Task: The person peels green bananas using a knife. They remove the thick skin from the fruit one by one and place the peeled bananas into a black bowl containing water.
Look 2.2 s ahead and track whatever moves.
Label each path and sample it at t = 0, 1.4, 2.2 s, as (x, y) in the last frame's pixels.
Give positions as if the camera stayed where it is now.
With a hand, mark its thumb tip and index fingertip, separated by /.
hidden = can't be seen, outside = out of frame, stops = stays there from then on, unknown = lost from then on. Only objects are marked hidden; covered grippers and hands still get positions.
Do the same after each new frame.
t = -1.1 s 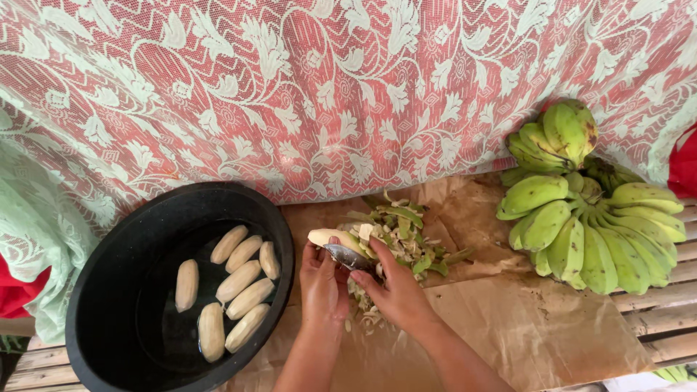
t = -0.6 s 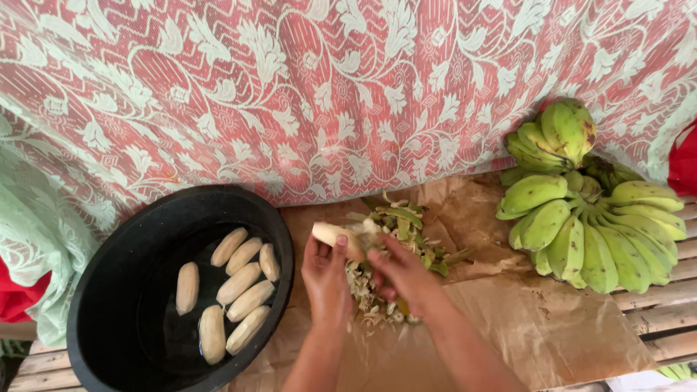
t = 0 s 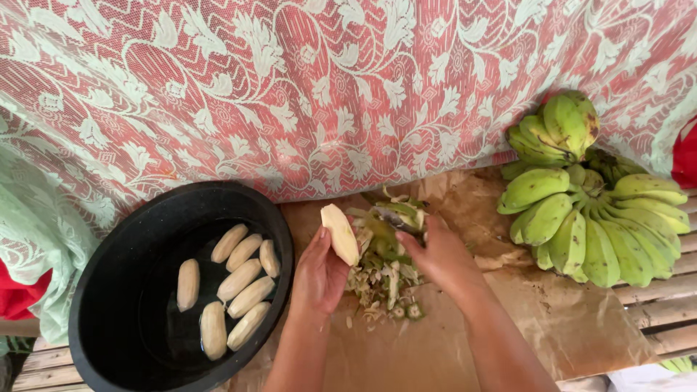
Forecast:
peeled banana: (341, 234) (358, 266) (355, 273)
small knife: (401, 225) (369, 265) (384, 252)
left hand: (323, 232)/(338, 216) (343, 260)/(360, 244) (341, 265)/(355, 248)
right hand: (399, 239)/(419, 235) (373, 288)/(374, 234) (384, 261)/(370, 242)

